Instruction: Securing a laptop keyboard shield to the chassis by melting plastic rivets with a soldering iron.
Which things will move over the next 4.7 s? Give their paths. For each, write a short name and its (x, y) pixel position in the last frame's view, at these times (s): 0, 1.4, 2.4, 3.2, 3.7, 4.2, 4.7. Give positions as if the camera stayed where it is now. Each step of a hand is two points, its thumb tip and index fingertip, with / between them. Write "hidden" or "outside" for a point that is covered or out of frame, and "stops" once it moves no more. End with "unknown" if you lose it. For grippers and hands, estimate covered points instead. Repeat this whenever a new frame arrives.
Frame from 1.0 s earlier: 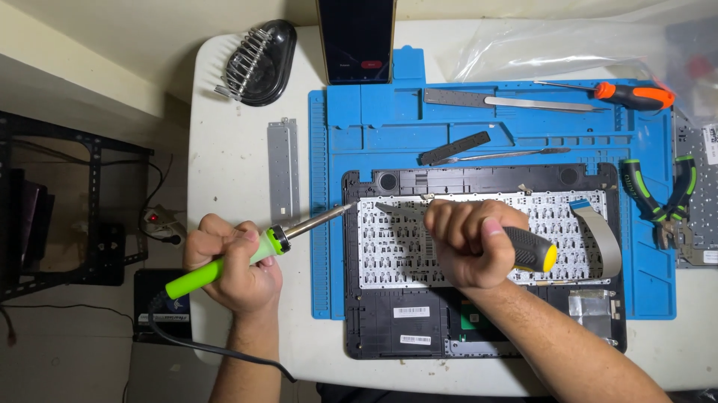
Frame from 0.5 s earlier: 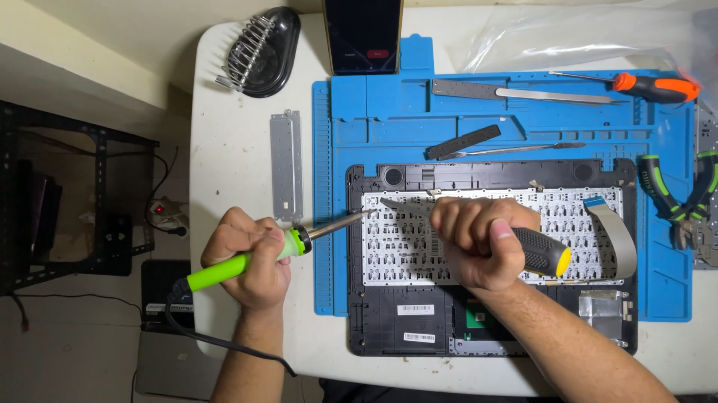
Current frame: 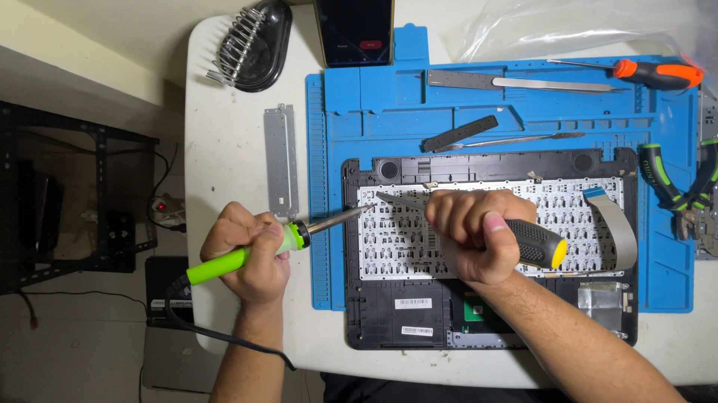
green-handled soldering iron: (286, 238) (290, 235) (276, 229) (289, 216) stops
left hand: (276, 229)/(253, 254) (280, 222)/(260, 248) (258, 222)/(233, 246) (277, 204)/(253, 228) (276, 206)/(251, 230) (276, 206)/(251, 229) (277, 213)/(256, 233)

